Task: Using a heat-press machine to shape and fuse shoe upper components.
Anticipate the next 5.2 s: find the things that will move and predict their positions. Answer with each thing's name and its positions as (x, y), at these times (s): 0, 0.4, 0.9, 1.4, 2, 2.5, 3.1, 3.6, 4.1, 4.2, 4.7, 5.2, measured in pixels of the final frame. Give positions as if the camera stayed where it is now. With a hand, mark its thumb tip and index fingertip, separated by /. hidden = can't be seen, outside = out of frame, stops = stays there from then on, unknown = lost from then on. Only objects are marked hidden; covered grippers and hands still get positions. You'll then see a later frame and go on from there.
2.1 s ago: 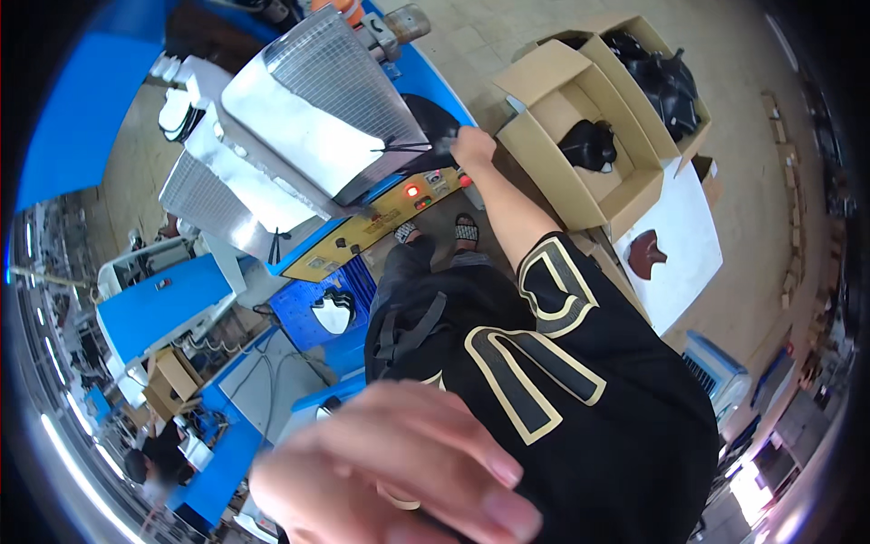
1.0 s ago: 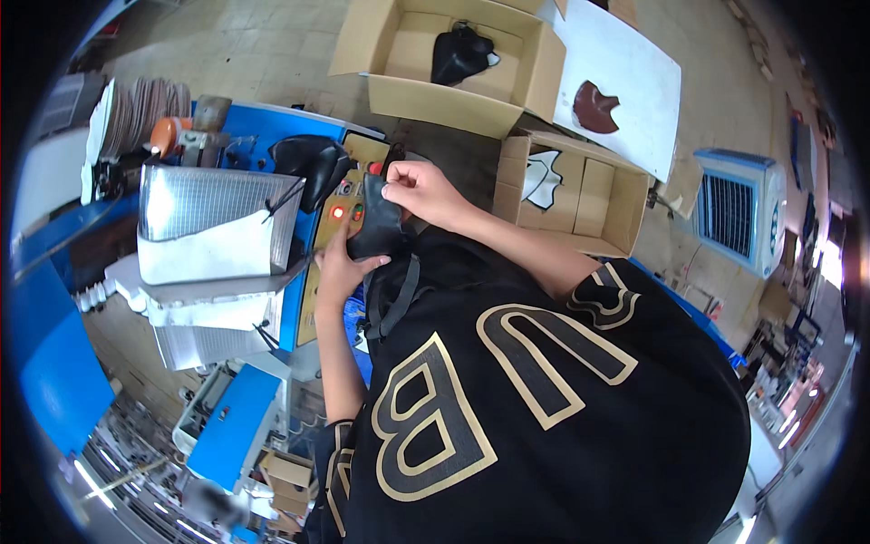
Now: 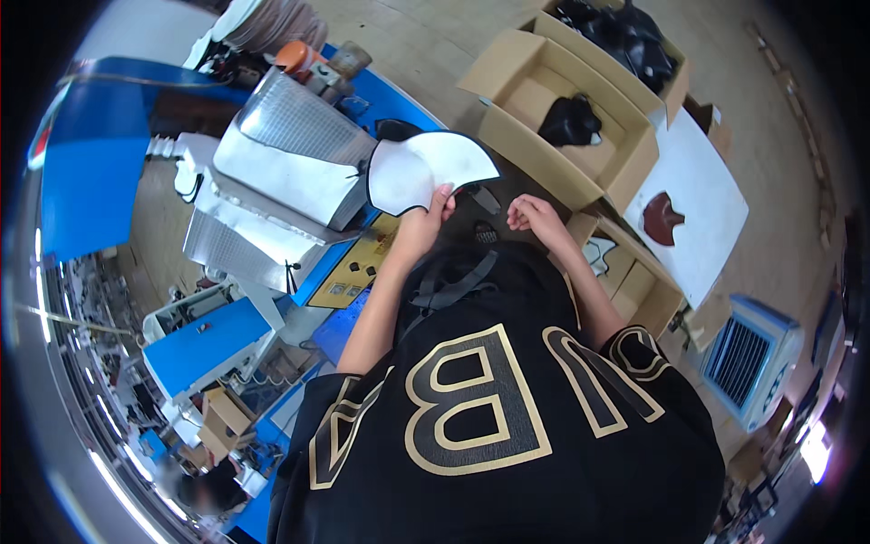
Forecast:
black shoe upper with white lining: (424, 166) (435, 186) (434, 210) (422, 186) (383, 237) (380, 262) (395, 263) (336, 286) (325, 274) (326, 274) (329, 266) (359, 261)
black shoe upper with white lining: hidden hidden hidden hidden hidden hidden hidden hidden (221, 147) (226, 136) (410, 32) (487, 123)
left hand: (443, 184)/(449, 209) (472, 224)/(474, 236) (344, 204)/(393, 171) (354, 199)/(397, 173) (351, 225)/(375, 196) (372, 248)/(376, 218) (351, 266)/(359, 254) (293, 273)/(297, 269) (301, 261)/(298, 252) (312, 264)/(305, 250) (311, 263)/(311, 255) (338, 252)/(337, 250)
right hand: (516, 200)/(510, 215) (452, 190)/(454, 200) (452, 193)/(462, 180) (449, 198)/(450, 170) (382, 247)/(387, 230) (382, 256)/(380, 244) (407, 237)/(400, 221) (288, 168)/(285, 161) (244, 143)/(252, 131) (248, 135)/(261, 126) (459, 40)/(465, 44) (382, 224)/(387, 214)

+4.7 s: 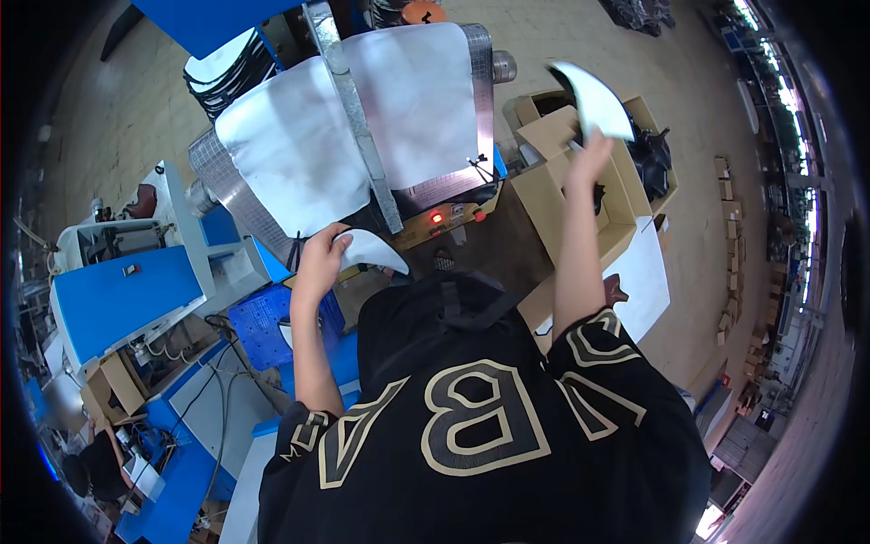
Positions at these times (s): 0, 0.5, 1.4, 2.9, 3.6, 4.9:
black shoe upper with white lining: (370, 250) (399, 257) (337, 121) (355, 91) (337, 87) (337, 92)
black shoe upper with white lining: (593, 102) (584, 192) stops
left hand: (350, 239)/(346, 229) (380, 238)/(373, 235) (319, 66)/(313, 58) (355, 119)/(332, 85) (339, 122)/(331, 95) (337, 124)/(328, 99)
right hand: (599, 124)/(593, 125) (437, 228)/(436, 219) (382, 84)/(358, 49) (383, 99)/(353, 57) (383, 111)/(357, 57) (377, 108)/(350, 62)

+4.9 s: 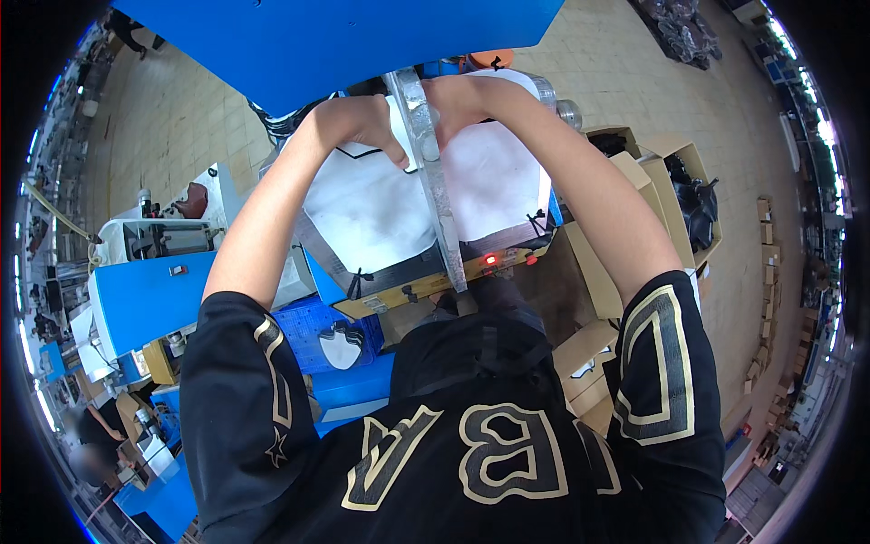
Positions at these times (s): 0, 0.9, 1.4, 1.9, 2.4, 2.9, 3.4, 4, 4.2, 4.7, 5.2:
black shoe upper with white lining: (400, 133) (390, 126) (418, 140) (404, 139) hidden hidden hidden hidden hidden hidden hidden
left hand: (400, 168)/(390, 138) (398, 172)/(387, 142) (395, 109)/(389, 113) (395, 122)/(387, 113) (397, 236)/(390, 207) (404, 321)/(403, 333) (398, 329)/(398, 332) (445, 322)/(433, 334) (444, 337)/(433, 351) (462, 349)/(455, 360) (457, 355)/(452, 364)
right hand: (440, 154)/(413, 103) (433, 150)/(404, 108) (433, 91)/(423, 78) (433, 101)/(431, 93) (456, 162)/(447, 134) (548, 298)/(550, 316) (528, 314)/(528, 311) (612, 265)/(609, 264) (603, 252)/(601, 249) (615, 240)/(615, 237) (608, 224)/(605, 223)

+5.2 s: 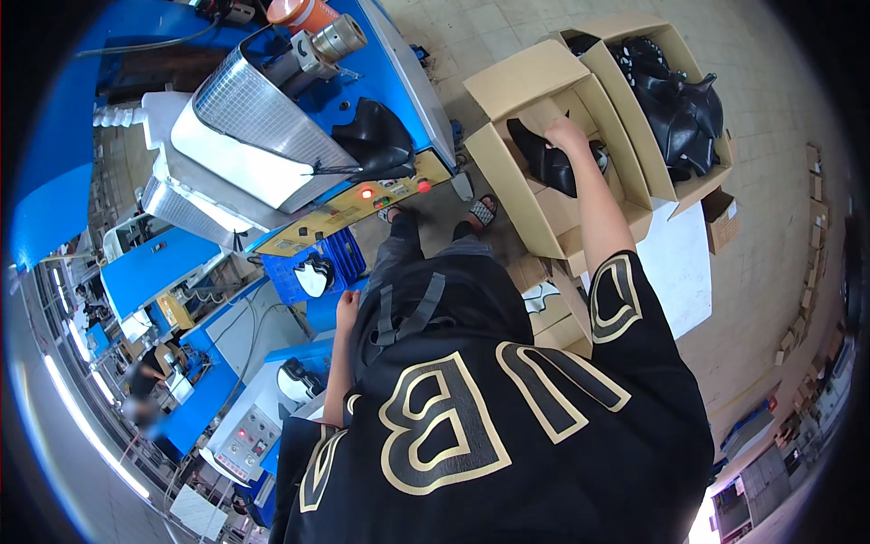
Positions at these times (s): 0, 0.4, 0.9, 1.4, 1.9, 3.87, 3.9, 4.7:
black shoe upper with white lining: (560, 169) (560, 169) (570, 186) (574, 172) (572, 135) (563, 117) stops
black shoe upper with white lining: hidden hidden hidden hidden (589, 189) (589, 196) (588, 193) (535, 133)
right hand: (549, 135)/(549, 133) (556, 110)/(555, 116) (582, 195)/(577, 171) (597, 174)/(612, 161) (582, 130)/(585, 124) (608, 206)/(622, 201) (609, 208)/(622, 204) (545, 132)/(550, 127)

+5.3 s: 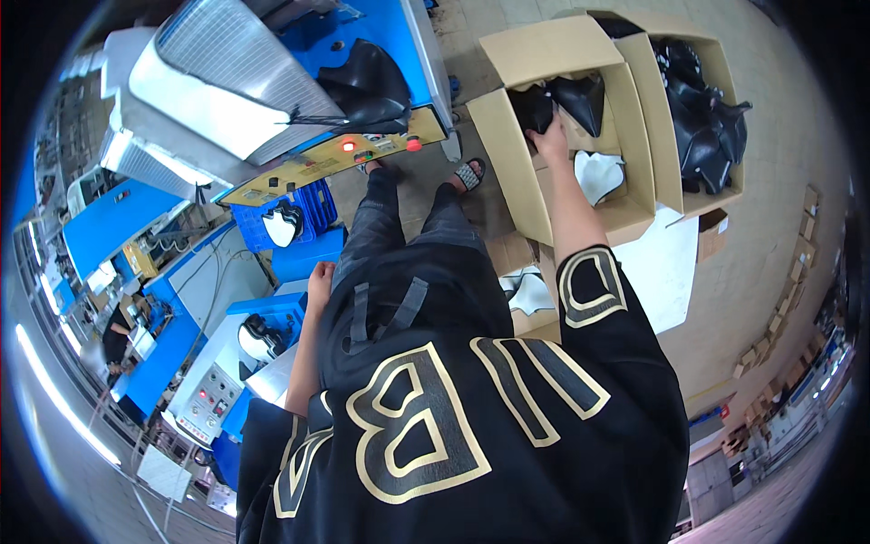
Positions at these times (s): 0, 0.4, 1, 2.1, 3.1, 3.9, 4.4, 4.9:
black shoe upper with white lining: (598, 175) (602, 176) (591, 176) (599, 116) (575, 102) (546, 105) stops
black shoe upper with white lining: (367, 84) (367, 84) (367, 84) (367, 84) (367, 84) (402, 97) (72, 294) (159, 269)
left hand: (330, 261)/(334, 265) (327, 256)/(330, 258) (330, 249)/(330, 252) (337, 256)/(340, 258) (329, 239)/(331, 242) (286, 201)/(291, 207) (181, 291)/(146, 246) (181, 246)/(188, 225)
right hand: (525, 131)/(555, 109) (581, 141)/(610, 147) (578, 182)/(597, 185) (632, 140)/(618, 115) (541, 101)/(546, 101) (437, 93)/(458, 86) (213, 229)/(221, 209) (129, 77)/(156, 43)

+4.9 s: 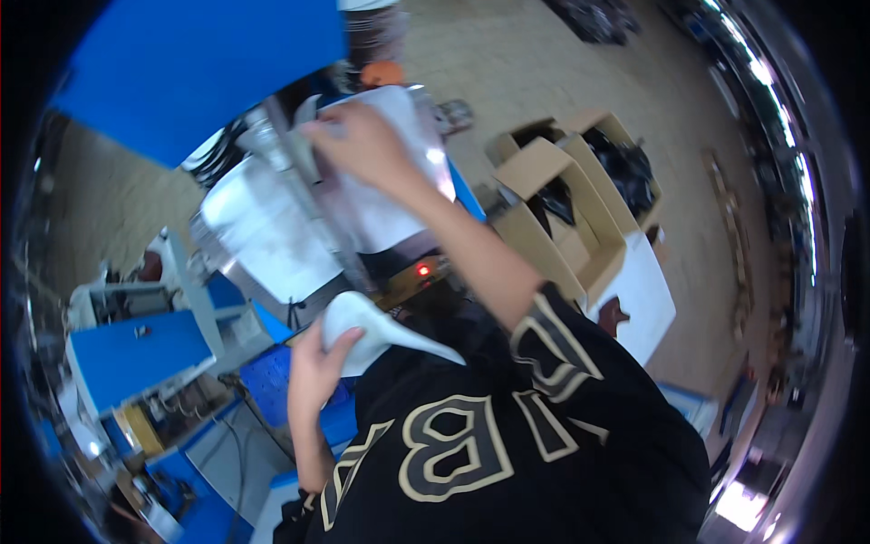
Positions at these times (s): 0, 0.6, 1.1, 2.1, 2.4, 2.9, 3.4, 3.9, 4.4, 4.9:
black shoe upper with white lining: (306, 129) (520, 168) (584, 245) hidden hidden hidden hidden hidden hidden hidden
black shoe upper with white lining: (367, 333) (352, 326) (368, 314) (305, 204) (311, 192) (306, 175) (304, 167) (298, 164) stops
left hand: (355, 329)/(347, 315) (325, 312)/(316, 309) (338, 297)/(331, 291) (288, 166)/(284, 159) (315, 195)/(299, 158) (317, 184)/(290, 135) (315, 195)/(297, 158) (310, 195)/(288, 169) (307, 194)/(291, 168) (312, 192)/(296, 167)
right hand: (311, 134)/(330, 119) (546, 178)/(542, 180) (603, 236)/(603, 240) (343, 166)/(329, 140) (357, 186)/(326, 145) (347, 183)/(313, 123) (345, 177)/(318, 124) (345, 178)/(316, 131) (340, 167)/(323, 134) (337, 174)/(315, 127)

